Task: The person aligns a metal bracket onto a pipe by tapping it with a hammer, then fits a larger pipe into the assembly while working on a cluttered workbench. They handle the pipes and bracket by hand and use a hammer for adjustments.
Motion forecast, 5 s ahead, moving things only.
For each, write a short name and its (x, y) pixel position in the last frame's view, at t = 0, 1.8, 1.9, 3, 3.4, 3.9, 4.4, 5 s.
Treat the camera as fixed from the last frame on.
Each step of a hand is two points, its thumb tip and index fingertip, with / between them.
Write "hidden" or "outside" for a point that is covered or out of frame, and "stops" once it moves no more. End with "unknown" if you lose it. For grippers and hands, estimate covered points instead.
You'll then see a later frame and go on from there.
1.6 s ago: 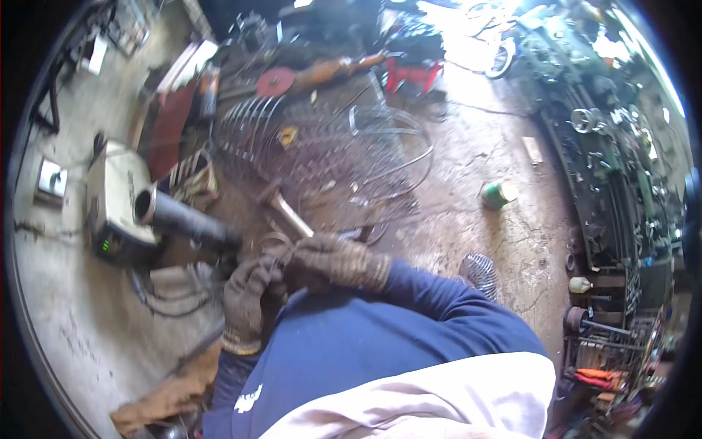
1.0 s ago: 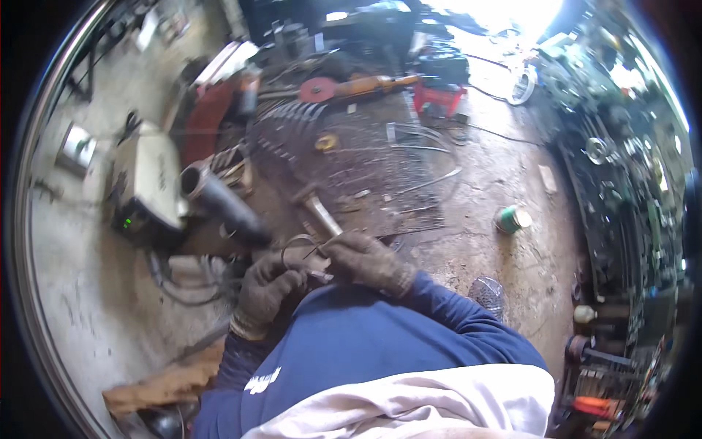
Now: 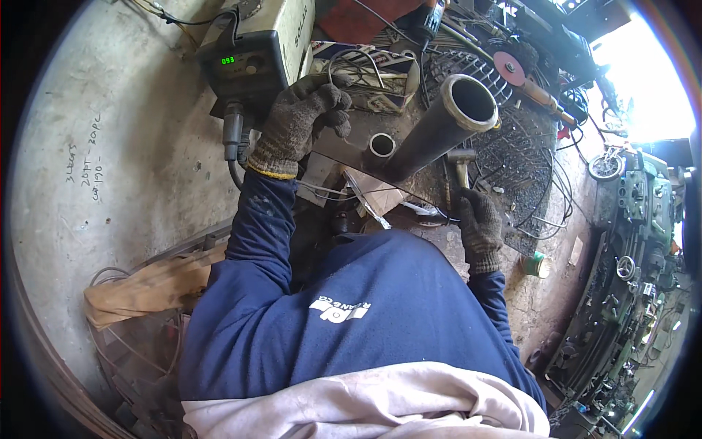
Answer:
thin metal rod: hidden hidden hidden (329, 121) (376, 172) (382, 172) hidden hidden
left hand: (328, 87)/(343, 83) (377, 73)/(382, 70) (376, 73)/(381, 70) (311, 134)/(321, 127) (362, 190)/(370, 182) (380, 184)/(383, 177) (385, 177)/(382, 167) (382, 169)/(383, 169)
right hand: (463, 201)/(466, 191) (465, 199)/(466, 192) (465, 199)/(465, 192) (464, 198)/(463, 190) (463, 200)/(463, 191) (425, 214)/(426, 195) (397, 219)/(394, 205) (374, 225)/(369, 219)

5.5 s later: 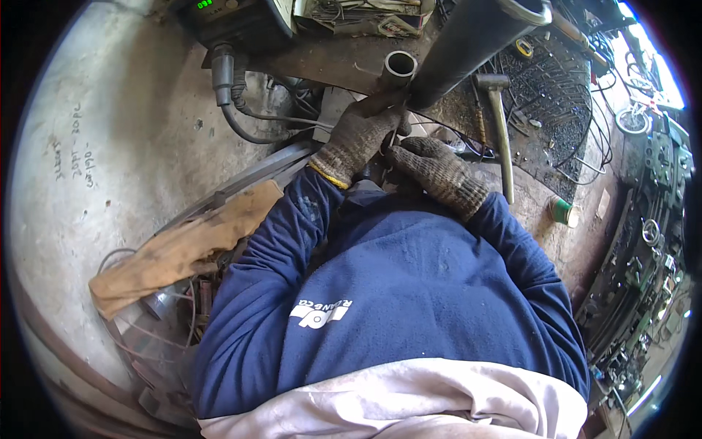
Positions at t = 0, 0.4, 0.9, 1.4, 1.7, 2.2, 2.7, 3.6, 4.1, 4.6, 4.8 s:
thin metal rod: (393, 140) (400, 138) (401, 113) (375, 141) (372, 138) (366, 149) (401, 119) (406, 111) (406, 111) (403, 126) (401, 124)
left hand: (403, 114)/(411, 102) (406, 118)/(417, 105) (401, 117)/(411, 97) (384, 122)/(383, 104) (372, 126)/(374, 129) (375, 143)/(376, 128) (410, 122)/(413, 116) (399, 124)/(401, 62) (401, 121)/(386, 62) (409, 122)/(410, 122) (409, 119)/(411, 118)
right hand: (392, 152)/(387, 158) (397, 150)/(420, 133) (385, 148)/(438, 87) (406, 157)/(456, 97) (436, 161)/(470, 105) (399, 162)/(445, 86) (374, 152)/(444, 87) (390, 136)/(435, 82) (384, 133)/(441, 78) (386, 129)/(450, 76) (384, 125)/(452, 74)

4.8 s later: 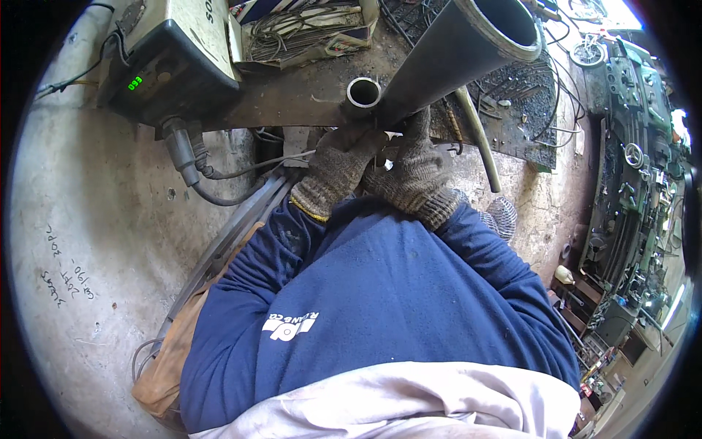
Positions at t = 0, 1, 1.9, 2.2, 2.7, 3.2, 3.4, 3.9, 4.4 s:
thin metal rod: (376, 148) (382, 145) hidden hidden hidden hidden hidden (397, 131) (399, 126)
left hand: (382, 139)/(383, 135) (375, 142)/(365, 90) (291, 114)/(291, 81) (323, 134)/(323, 105) (388, 137)/(373, 91) (408, 133)/(387, 79) (411, 134)/(390, 80) (394, 132)/(369, 83) (407, 133)/(366, 82)
right hand: (362, 158)/(416, 83) (381, 161)/(400, 88) (389, 175)/(432, 113) (381, 158)/(416, 91) (387, 154)/(394, 76) (389, 145)/(376, 76) (393, 147)/(377, 82) (395, 142)/(396, 85) (406, 136)/(392, 104)

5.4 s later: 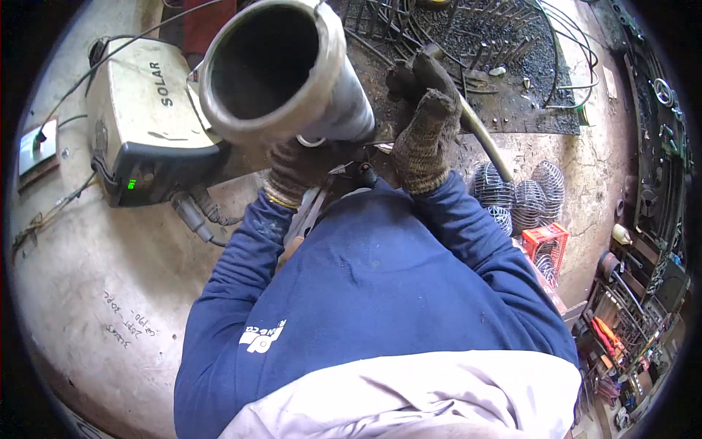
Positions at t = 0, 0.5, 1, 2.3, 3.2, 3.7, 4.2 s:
left hand: (362, 156)/(343, 114) (354, 160)/(347, 127) (342, 148)/(324, 116) (361, 147)/(342, 114) (349, 146)/(360, 132) (372, 141)/(335, 99) (372, 147)/(327, 95)
right hand: (442, 104)/(422, 59) (395, 62)/(371, 47) (403, 66)/(380, 50) (418, 70)/(390, 44) (360, 64)/(351, 53) (383, 106)/(380, 103) (387, 111)/(382, 101)

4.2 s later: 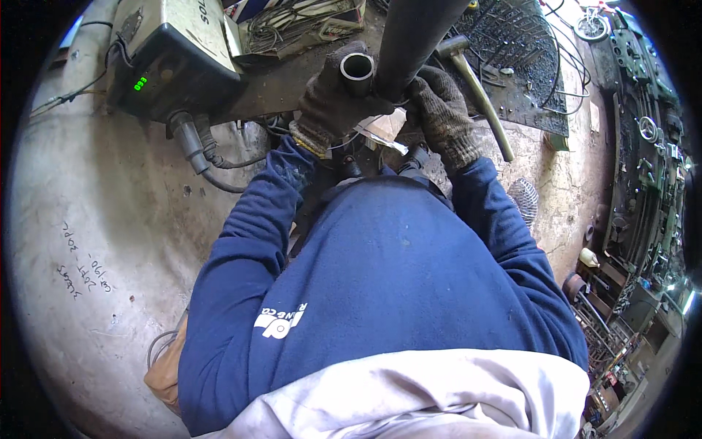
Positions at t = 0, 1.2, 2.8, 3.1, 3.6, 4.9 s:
left hand: (389, 109)/(358, 54) (386, 104)/(358, 60) (388, 105)/(361, 66) (388, 108)/(354, 62) (388, 108)/(360, 65) (396, 140)/(396, 113)
right hand: (409, 79)/(403, 73) (412, 78)/(407, 75) (409, 75)/(401, 76) (408, 78)/(401, 76) (414, 25)/(410, 14) (410, 91)/(404, 93)

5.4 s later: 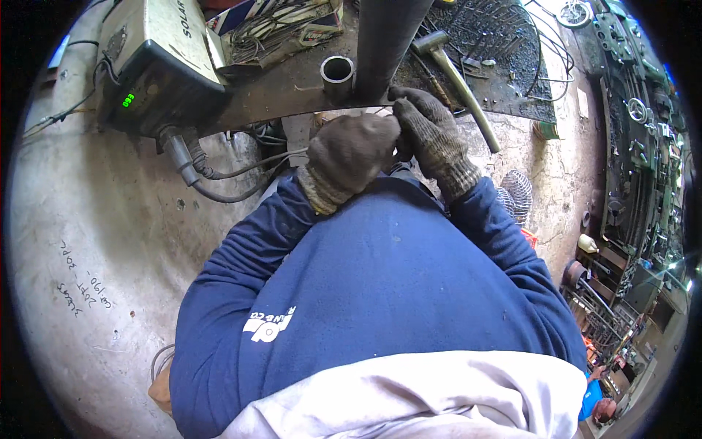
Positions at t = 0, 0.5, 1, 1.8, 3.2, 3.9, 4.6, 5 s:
thin metal rod: (384, 111) (357, 110) (381, 105) (384, 98) (385, 101) (384, 101) (390, 96) (382, 101)
left hand: (393, 138)/(394, 121) (352, 126)/(356, 114) (372, 119)/(375, 108) (370, 97)/(374, 91) (369, 108)/(347, 73) (371, 106)/(351, 77) (384, 109)/(356, 73) (383, 106)/(354, 74)
right hand: (403, 102)/(400, 88) (386, 122)/(382, 113) (397, 98)/(391, 95) (399, 75)/(393, 74) (399, 78)/(392, 76) (397, 77)/(392, 76) (413, 45)/(404, 41) (378, 20)/(376, 17)

